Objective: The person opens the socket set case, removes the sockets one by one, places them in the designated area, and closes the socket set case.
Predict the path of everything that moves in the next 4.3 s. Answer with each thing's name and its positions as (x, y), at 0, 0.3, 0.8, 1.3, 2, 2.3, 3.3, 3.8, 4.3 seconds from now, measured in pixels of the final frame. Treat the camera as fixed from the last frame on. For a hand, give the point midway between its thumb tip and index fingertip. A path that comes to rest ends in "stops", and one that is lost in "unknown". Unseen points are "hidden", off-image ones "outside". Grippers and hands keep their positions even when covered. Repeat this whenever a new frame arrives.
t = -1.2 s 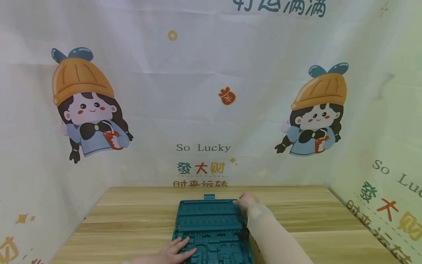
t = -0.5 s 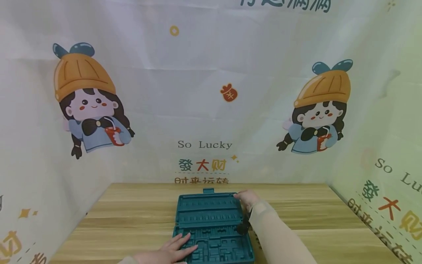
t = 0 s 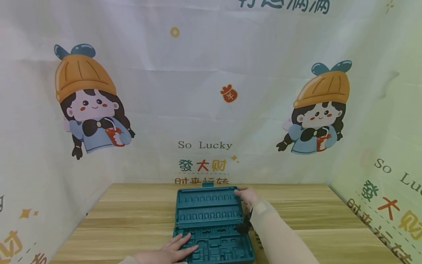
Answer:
left hand: (188, 244) (190, 244) (177, 182) (177, 183) (178, 197) (177, 219) (204, 235) (202, 231) (202, 231)
right hand: (230, 185) (231, 181) (232, 181) (231, 179) (235, 195) (237, 216) (209, 236) (211, 232) (211, 232)

